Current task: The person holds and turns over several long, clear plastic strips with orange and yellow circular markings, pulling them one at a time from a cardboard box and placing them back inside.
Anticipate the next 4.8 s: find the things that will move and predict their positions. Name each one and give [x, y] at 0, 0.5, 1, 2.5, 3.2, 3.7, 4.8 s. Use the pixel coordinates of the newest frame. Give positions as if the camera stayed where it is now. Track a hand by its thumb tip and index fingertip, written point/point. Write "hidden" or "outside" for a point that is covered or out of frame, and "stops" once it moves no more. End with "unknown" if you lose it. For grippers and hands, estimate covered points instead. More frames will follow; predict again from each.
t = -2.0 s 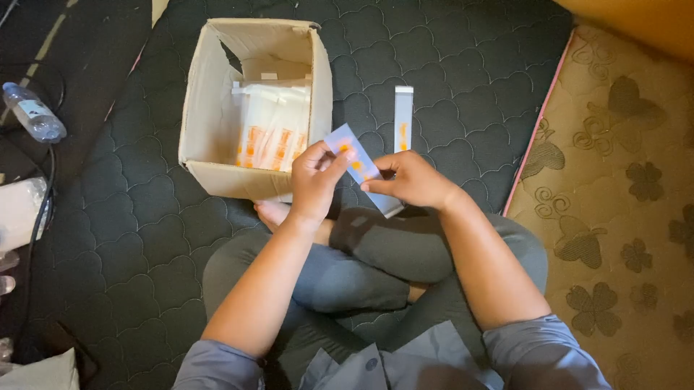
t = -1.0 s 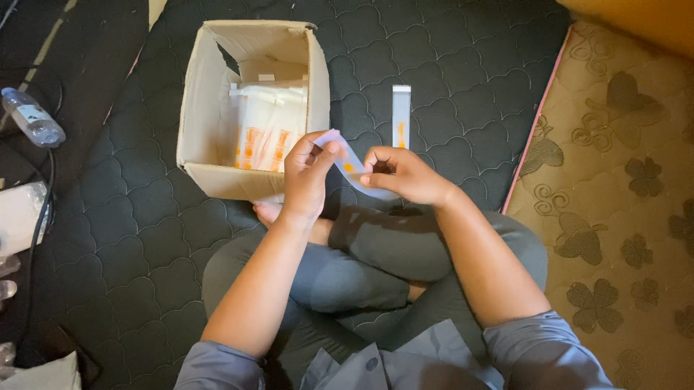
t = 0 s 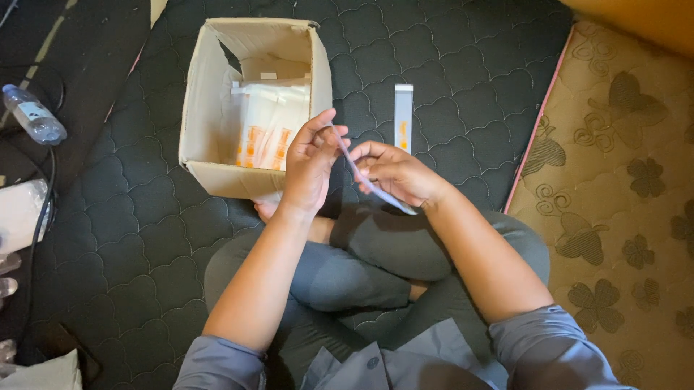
clear plastic strip with orange markings: [362, 179] [375, 131] [377, 128] [358, 134] [351, 133] [341, 135] [397, 144]
left hand: [334, 136]/[330, 113] [370, 153]/[369, 138] [377, 166]/[373, 160] [357, 150]/[350, 138] [355, 149]/[349, 146] [342, 142]/[337, 142] [354, 149]/[371, 160]
right hand: [363, 173]/[350, 159] [382, 136]/[384, 124] [387, 132]/[393, 116] [369, 163]/[369, 146] [375, 166]/[376, 161] [380, 166]/[379, 162] [401, 162]/[404, 154]

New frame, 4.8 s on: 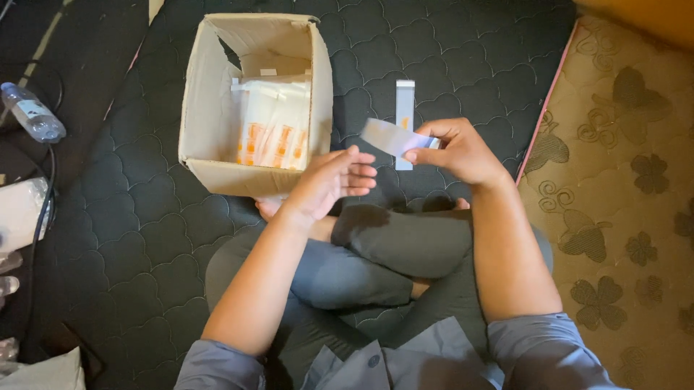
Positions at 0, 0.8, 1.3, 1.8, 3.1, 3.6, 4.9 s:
clear plastic strip with orange markings: [399, 141] [386, 163] [392, 160] [386, 153] [411, 115] [398, 123] [365, 166]
left hand: [355, 146]/[372, 157] [369, 153]/[368, 149] [357, 151]/[355, 139] [349, 147]/[346, 137] [365, 155]/[359, 149] [373, 159]/[369, 154] [360, 149]/[357, 145]
right hand: [403, 159]/[406, 151] [404, 181]/[402, 173] [410, 179]/[406, 175] [420, 165]/[416, 158] [401, 126]/[408, 113] [385, 141]/[389, 112] [369, 184]/[368, 173]

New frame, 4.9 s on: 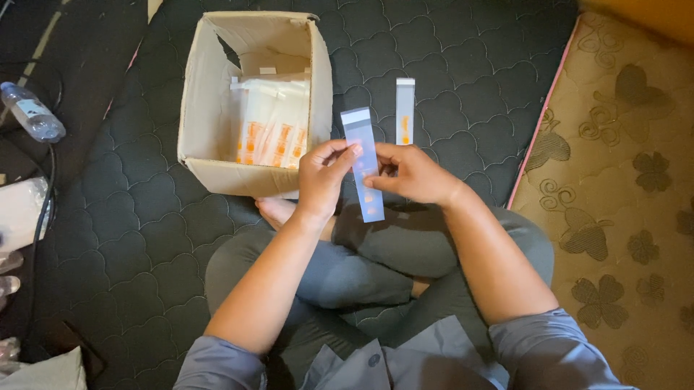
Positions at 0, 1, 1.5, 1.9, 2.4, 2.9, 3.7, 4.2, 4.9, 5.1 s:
clear plastic strip with orange markings: [364, 165] [335, 141] [358, 124] [357, 135] [363, 151] [358, 157] [367, 136] [406, 109] [400, 124] [400, 125]
left hand: [360, 148]/[356, 143] [311, 128]/[307, 128] [314, 129]/[306, 125] [316, 132]/[311, 126] [337, 140]/[334, 135] [333, 137]/[329, 133] [362, 140]/[362, 127] [397, 144]/[384, 127] [392, 154]/[390, 141] [393, 155]/[389, 141]
right hand: [368, 182]/[367, 172] [362, 172]/[362, 161] [404, 131]/[408, 125] [403, 149]/[403, 140] [384, 153]/[380, 169] [376, 157]/[361, 172] [379, 149]/[376, 143] [413, 113]/[412, 108] [410, 129]/[406, 124] [413, 130]/[407, 128]

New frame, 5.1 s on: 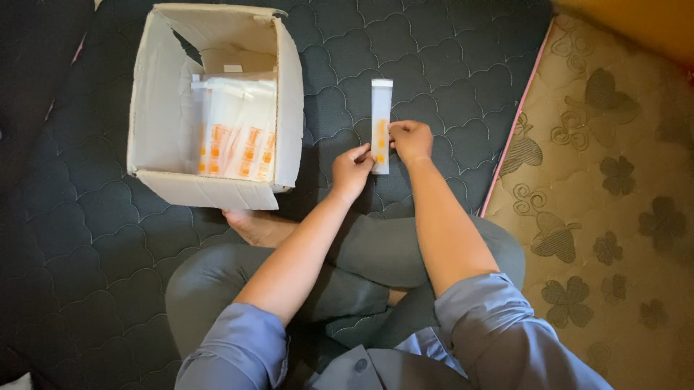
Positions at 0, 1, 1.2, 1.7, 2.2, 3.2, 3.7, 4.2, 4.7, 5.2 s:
clear plastic strip with orange markings: hidden hidden hidden hidden hidden [320, 103] [347, 149] [368, 112] [349, 119] [356, 115]
left hand: [374, 158]/[369, 144] [255, 139]/[235, 139] [244, 149]/[238, 142] [245, 150]/[246, 141] [241, 149]/[243, 143] [323, 133]/[325, 113] [354, 179]/[346, 158] [355, 177]/[354, 170] [348, 165]/[346, 160] [352, 169]/[349, 166]
right hand: [394, 133]/[388, 130] [215, 76]/[208, 67] [253, 96]/[250, 95] [271, 94]/[270, 93] [267, 92]/[266, 99] [348, 89]/[365, 58] [357, 152]/[359, 139] [376, 133]/[378, 119] [340, 166]/[344, 141] [348, 156]/[353, 136]

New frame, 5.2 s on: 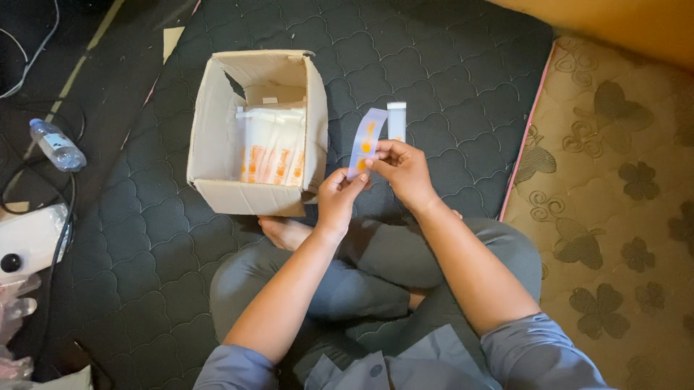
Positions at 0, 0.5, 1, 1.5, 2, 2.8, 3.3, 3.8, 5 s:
clear plastic strip with orange markings: [370, 128] [378, 130] [371, 152] [379, 141] [386, 134] [375, 139] [363, 140] [350, 143] [357, 139]
left hand: [368, 174]/[365, 172] [367, 174]/[363, 173] [370, 177]/[362, 179] [372, 176]/[365, 175] [364, 169]/[360, 168] [347, 161]/[346, 160] [351, 148]/[345, 144] [356, 149]/[351, 141] [366, 164]/[361, 150]
right hand: [364, 163]/[368, 146] [373, 154]/[378, 149] [388, 143]/[397, 143] [381, 149]/[384, 156] [386, 144]/[386, 144] [392, 143]/[395, 144] [388, 146]/[390, 145] [387, 146]/[391, 143] [369, 159]/[372, 151]

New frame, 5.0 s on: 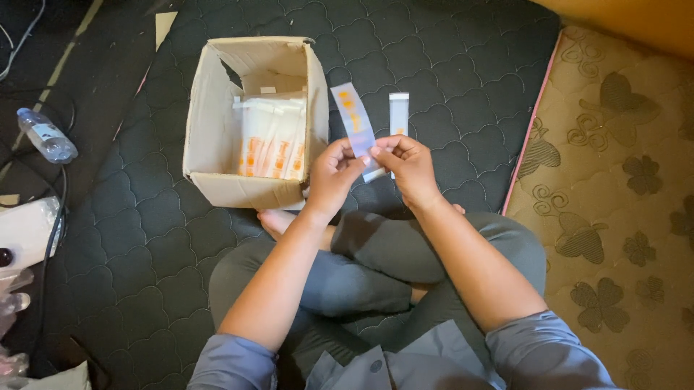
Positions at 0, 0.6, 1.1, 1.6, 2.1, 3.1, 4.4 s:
clear plastic strip with orange markings: [359, 131] [382, 125] [394, 119] [403, 114] [388, 128] [354, 136] [353, 127]
left hand: [368, 158]/[363, 142] [379, 174]/[375, 162] [389, 174]/[387, 171] [375, 163]/[373, 162] [358, 155]/[354, 153] [348, 149]/[344, 143] [314, 134]/[314, 137]
right hand: [371, 152]/[374, 144] [388, 140]/[389, 133] [393, 134]/[397, 130] [409, 129]/[411, 127] [397, 136]/[400, 127] [393, 137]/[397, 132] [416, 128]/[415, 125]

